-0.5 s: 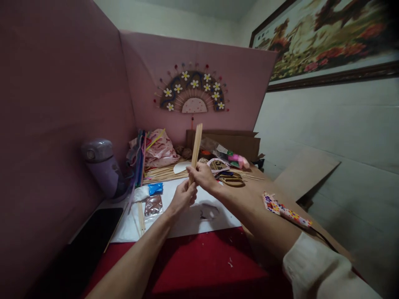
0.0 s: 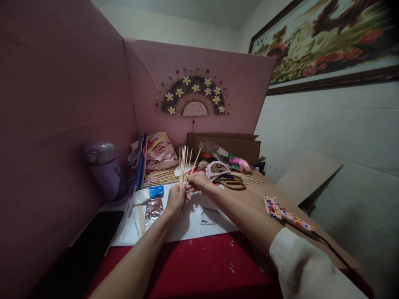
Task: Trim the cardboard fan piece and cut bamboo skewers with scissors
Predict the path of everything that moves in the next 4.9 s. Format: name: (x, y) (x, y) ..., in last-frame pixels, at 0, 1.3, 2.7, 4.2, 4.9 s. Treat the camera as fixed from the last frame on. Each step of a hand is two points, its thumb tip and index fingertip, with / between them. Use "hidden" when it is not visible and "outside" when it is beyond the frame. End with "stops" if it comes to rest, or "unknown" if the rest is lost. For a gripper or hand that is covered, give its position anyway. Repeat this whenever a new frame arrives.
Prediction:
bundle of bamboo skewers: (183, 170) (174, 184) (180, 192) stops
bamboo skewer: hidden (216, 174) (228, 174) (209, 163) (202, 163)
bamboo skewer: hidden (217, 172) (230, 174) (210, 163) (204, 163)
left hand: (189, 182)/(190, 188) (170, 189)/(171, 189) (127, 243)/(132, 241) (204, 203)/(202, 204) (200, 206)/(202, 207)
right hand: (184, 176)/(188, 181) (211, 178)/(214, 186) (216, 197)/(217, 204) (202, 190)/(204, 194) (198, 190)/(201, 194)

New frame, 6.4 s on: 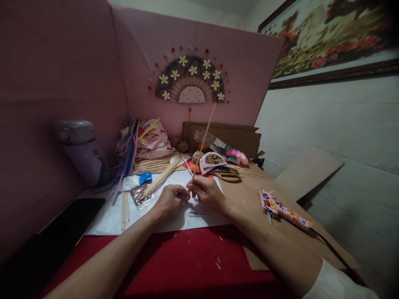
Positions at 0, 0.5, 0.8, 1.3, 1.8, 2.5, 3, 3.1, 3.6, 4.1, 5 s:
bamboo skewer: (201, 151) (191, 154) (192, 153) (193, 155) (193, 155) (190, 156) (194, 155) (193, 156) (192, 155) (192, 151) (179, 153)
left hand: (187, 198)/(190, 201) (195, 164)/(196, 168) (194, 165)/(196, 171) (193, 175)/(195, 176) (192, 173)/(195, 175) (190, 173)/(192, 174) (192, 173)/(194, 177) (192, 173)/(194, 177) (191, 172)/(193, 177) (191, 165)/(198, 165) (185, 164)/(187, 167)
right hand: (189, 186)/(189, 192) (184, 186)/(188, 195) (185, 187)/(186, 192) (186, 194)/(188, 199) (185, 197)/(186, 201) (187, 199)/(185, 202) (188, 199)/(187, 203) (189, 200)/(188, 203) (188, 201)/(187, 202) (186, 200)/(187, 202) (227, 175)/(226, 174)

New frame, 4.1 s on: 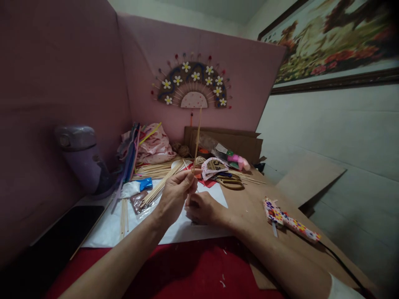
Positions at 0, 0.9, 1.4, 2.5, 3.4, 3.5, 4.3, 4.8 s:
bamboo skewer: (196, 158) (183, 160) (181, 163) (192, 164) (195, 173) (195, 173) (196, 175) (194, 177)
short bamboo stick: (189, 191) (187, 198) (185, 200) hidden hidden hidden hidden hidden
gold-handled scissors: (229, 180) (227, 177) (238, 175) (235, 193) (221, 195) (221, 195) (220, 198) (218, 199)
left hand: (195, 173)/(202, 173) (189, 172)/(191, 176) (187, 172)/(188, 176) (191, 171)/(194, 178) (193, 181)/(195, 189) (194, 180)/(196, 189) (193, 184)/(194, 192) (193, 184)/(192, 194)
right hand: (189, 208)/(189, 210) (230, 181)/(229, 181) (247, 183)/(235, 175) (231, 217)/(233, 200) (215, 211)/(220, 202) (215, 210)/(219, 201) (209, 214)/(214, 208) (209, 217)/(212, 210)

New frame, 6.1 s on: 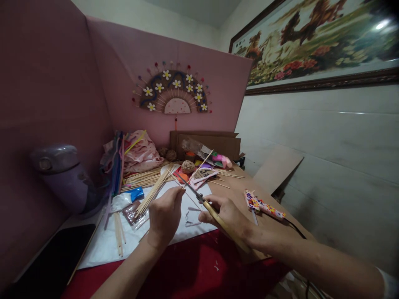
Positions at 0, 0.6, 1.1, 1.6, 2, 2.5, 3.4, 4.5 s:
bamboo skewer: (186, 184) (183, 188) (184, 187) (185, 188) (163, 182) (176, 185) (187, 194) (190, 198)
gold-handled scissors: (207, 205) (206, 208) (206, 208) (209, 206) (214, 201) (200, 198) (201, 203) (201, 203)
left hand: (184, 192)/(184, 194) (186, 194)/(177, 201) (184, 192)/(181, 201) (186, 194)/(181, 200) (170, 181)/(166, 188) (180, 185)/(178, 192) (185, 197)/(186, 198) (191, 199)/(184, 210)
right hand: (196, 218)/(201, 213) (197, 224)/(203, 217) (197, 222)/(203, 218) (201, 223)/(204, 213) (205, 206)/(210, 203) (202, 201)/(203, 198) (194, 189)/(192, 188) (195, 193)/(197, 197)

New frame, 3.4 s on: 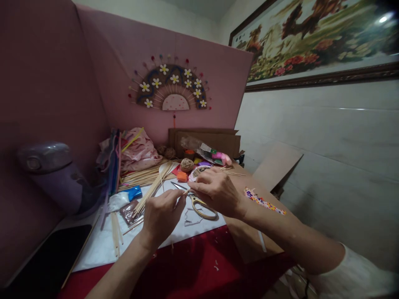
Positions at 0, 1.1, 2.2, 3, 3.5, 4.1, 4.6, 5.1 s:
bamboo skewer: (186, 194) (189, 197) (164, 185) (112, 221) (109, 231) hidden hidden hidden
bamboo skewer: (164, 189) (164, 189) (164, 189) (164, 189) (164, 189) (164, 189) (167, 178) (168, 173)
short bamboo stick: hidden hidden (177, 220) (186, 218) (200, 184) (209, 172) (209, 178) (180, 193)
left hand: (183, 196)/(184, 198) (189, 198)/(182, 210) (174, 183)/(171, 185) (132, 190)/(122, 198) (130, 196)/(126, 204) (137, 193)/(137, 194) (170, 185)/(167, 191) (174, 187)/(169, 190)
right hand: (193, 188)/(190, 187) (193, 192)/(196, 196) (176, 209)/(182, 218) (179, 210)/(184, 218) (197, 191)/(201, 199) (208, 176)/(208, 183) (206, 180)/(206, 187) (178, 204)/(178, 207)

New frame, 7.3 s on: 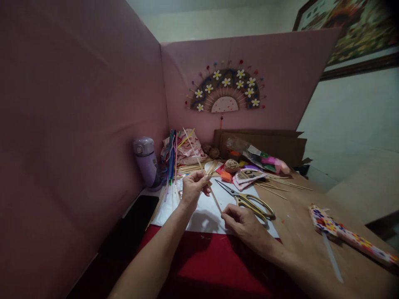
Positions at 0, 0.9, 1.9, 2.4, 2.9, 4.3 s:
bamboo skewer: (202, 170) (202, 165) (221, 165) (222, 166) (219, 167) (226, 168)
gold-handled scissors: (246, 201) (246, 201) (246, 201) (246, 201) (246, 201) (274, 203)
left hand: (212, 175)/(208, 179) (212, 174)/(209, 179) (224, 182)/(228, 183) (227, 179)/(227, 183) (226, 179)/(225, 184) (231, 175)/(227, 182)
right hand: (224, 213)/(225, 223) (224, 201)/(223, 208) (219, 208)/(219, 214) (218, 208)/(218, 214) (219, 206)/(219, 210) (264, 213)/(266, 202)

